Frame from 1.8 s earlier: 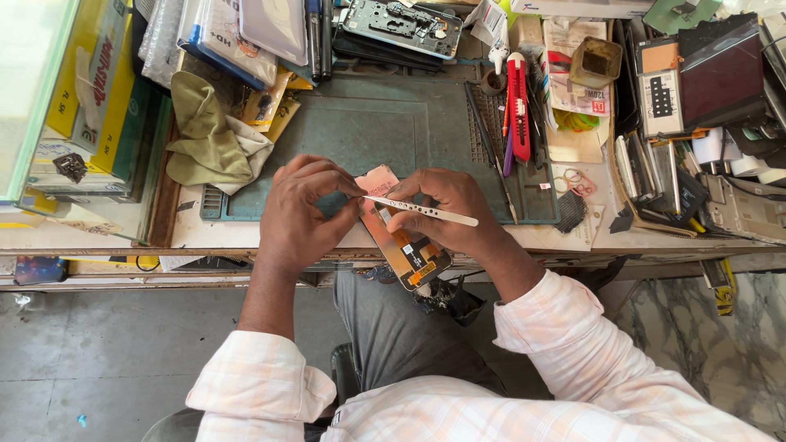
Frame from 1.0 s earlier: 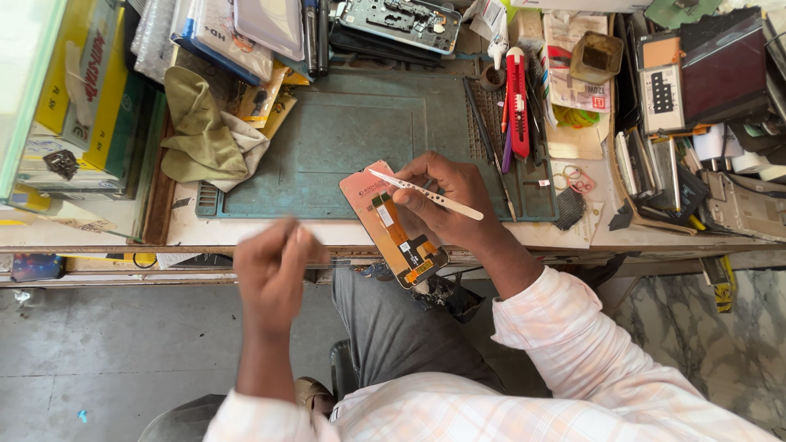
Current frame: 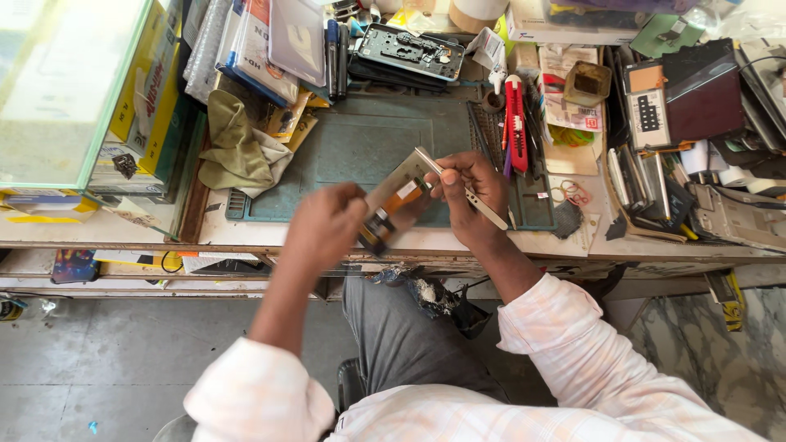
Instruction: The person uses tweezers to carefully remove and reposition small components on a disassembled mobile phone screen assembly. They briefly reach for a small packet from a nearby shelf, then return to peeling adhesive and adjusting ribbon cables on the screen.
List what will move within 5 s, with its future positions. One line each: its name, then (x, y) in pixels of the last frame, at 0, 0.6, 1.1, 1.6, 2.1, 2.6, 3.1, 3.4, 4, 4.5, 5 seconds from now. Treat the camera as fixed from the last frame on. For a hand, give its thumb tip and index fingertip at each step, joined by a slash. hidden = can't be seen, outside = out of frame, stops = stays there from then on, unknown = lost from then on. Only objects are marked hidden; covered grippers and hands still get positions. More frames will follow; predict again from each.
metal tweezers: (463, 189) (483, 208) (483, 219) (477, 219) stops
copper-backed phone screen assembly: (397, 200) (391, 176) stops
left hand: (359, 202)/(363, 204) (394, 190)/(390, 162) (400, 193)/(400, 174) stops
right hand: (444, 176)/(442, 167) (456, 199)/(459, 182) (454, 207)/(458, 199) stops

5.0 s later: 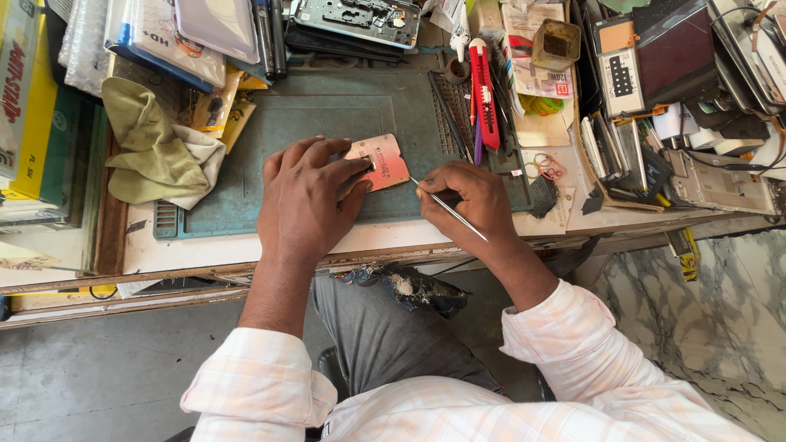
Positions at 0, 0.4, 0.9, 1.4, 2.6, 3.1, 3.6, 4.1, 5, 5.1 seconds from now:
metal tweezers: (448, 209) (453, 210) (454, 211) (450, 209) (453, 199) (423, 206) (417, 214) (429, 220) (430, 192) (421, 201)
left hand: (365, 183)/(363, 163) (365, 184)/(363, 164) (364, 184)/(362, 164) (364, 183)/(362, 164) (225, 149)/(260, 148) (334, 169)/(320, 152) (346, 180)/(334, 159) (370, 209)/(364, 184) (285, 238)/(274, 266) (275, 219)/(261, 236)
right hand: (421, 194)/(432, 190) (421, 193)/(433, 188) (424, 193)/(435, 189) (420, 193)/(431, 189) (415, 191)/(421, 180) (390, 204)/(395, 193) (387, 205)/(391, 196) (392, 212)/(395, 202) (401, 193)/(400, 174) (393, 204)/(389, 185)

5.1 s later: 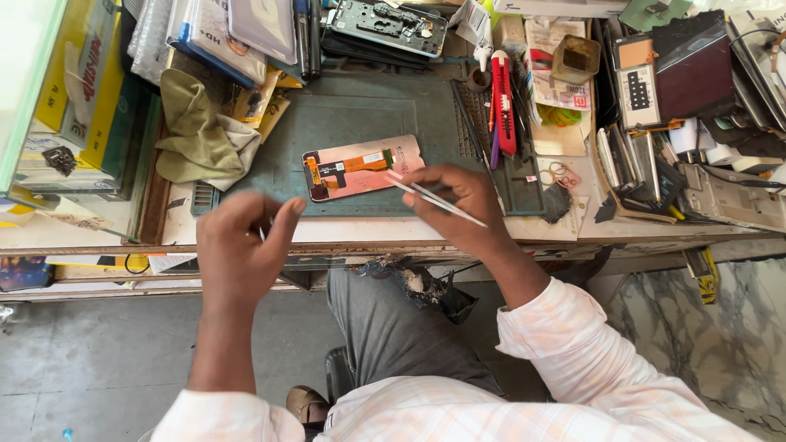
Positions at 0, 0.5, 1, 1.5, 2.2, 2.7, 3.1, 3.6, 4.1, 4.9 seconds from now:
metal tweezers: (437, 199) (435, 202) (398, 211) (396, 217) (398, 218) (403, 217) (398, 215) (396, 216) (395, 219) (382, 222)
left hand: (300, 205)/(286, 221) (300, 164)/(299, 150) (317, 175)/(314, 161) (330, 184)/(315, 164) (330, 184)/(315, 162) (330, 183)/(316, 164) (329, 184)/(315, 165) (330, 184)/(314, 164) (325, 180)/(315, 162) (322, 179)/(314, 163)
right hand: (410, 200)/(408, 182) (404, 202)/(404, 187) (371, 212)/(374, 199) (370, 215)/(376, 207) (370, 215)/(379, 208) (372, 218)/(379, 209) (371, 212)/(377, 206) (367, 218)/(374, 208) (366, 220)/(370, 207) (357, 223)/(355, 208)

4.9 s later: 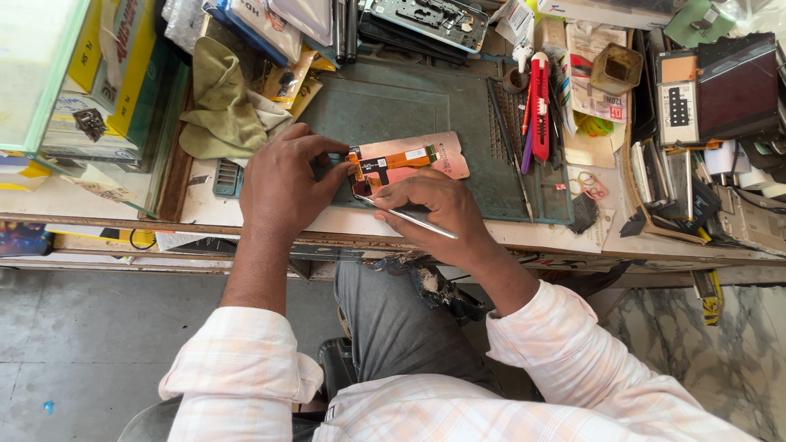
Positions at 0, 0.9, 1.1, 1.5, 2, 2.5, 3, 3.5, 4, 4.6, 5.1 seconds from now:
metal tweezers: (409, 217) (414, 216) (418, 214) (436, 196) (445, 194) (476, 181) (454, 187) (436, 178) (432, 186) (428, 203) (436, 190)
copper-backed phone screen assembly: (408, 166) (407, 164) (408, 164) (408, 164) (408, 164) (406, 164) (421, 154) stops
left hand: (349, 168)/(342, 150) (349, 170)/(343, 154) (349, 170)/(343, 154) (353, 166)/(349, 151) (375, 198)/(370, 193) (349, 186)/(342, 162) (363, 158)/(364, 129) (367, 165)/(361, 135) stops
right hand: (382, 216)/(383, 201) (384, 218)/(385, 205) (387, 219)/(388, 206) (406, 199)/(410, 190) (425, 191)/(425, 190) (452, 182)/(453, 165) (433, 197)/(430, 175) (411, 190)/(414, 175) (404, 193)/(410, 179) (400, 199)/(406, 193) (405, 192)/(411, 181)

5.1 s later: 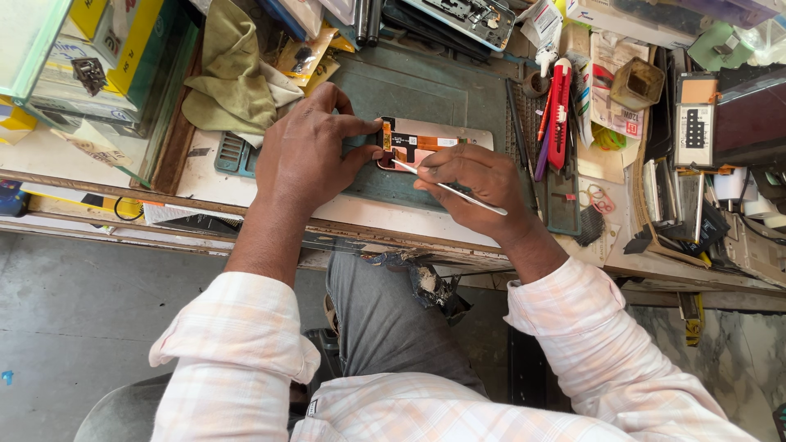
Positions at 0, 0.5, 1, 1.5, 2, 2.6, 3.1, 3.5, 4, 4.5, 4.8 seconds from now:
metal tweezers: (450, 188) (439, 195) (439, 197) (436, 202) (433, 203) (437, 196) (446, 181) (452, 179) (456, 157) (440, 183) (438, 192)
left hand: (379, 153)/(374, 125) (372, 143)/(375, 124) (373, 143)/(375, 125) (373, 145)/(376, 126) (375, 145)/(376, 127) (374, 146)/(375, 126) (382, 159)/(383, 133) (378, 160)/(375, 153) (389, 245)/(359, 230) (365, 142)/(337, 140) (375, 142)/(330, 132)
right hand: (416, 188)/(425, 176) (410, 193)/(416, 183) (408, 191)/(416, 185) (407, 190)/(414, 190) (405, 196)/(406, 192) (408, 193)/(411, 185) (413, 186)/(423, 170) (420, 185)/(427, 166) (426, 160)/(433, 143) (411, 183)/(418, 171) (409, 188)/(413, 176)

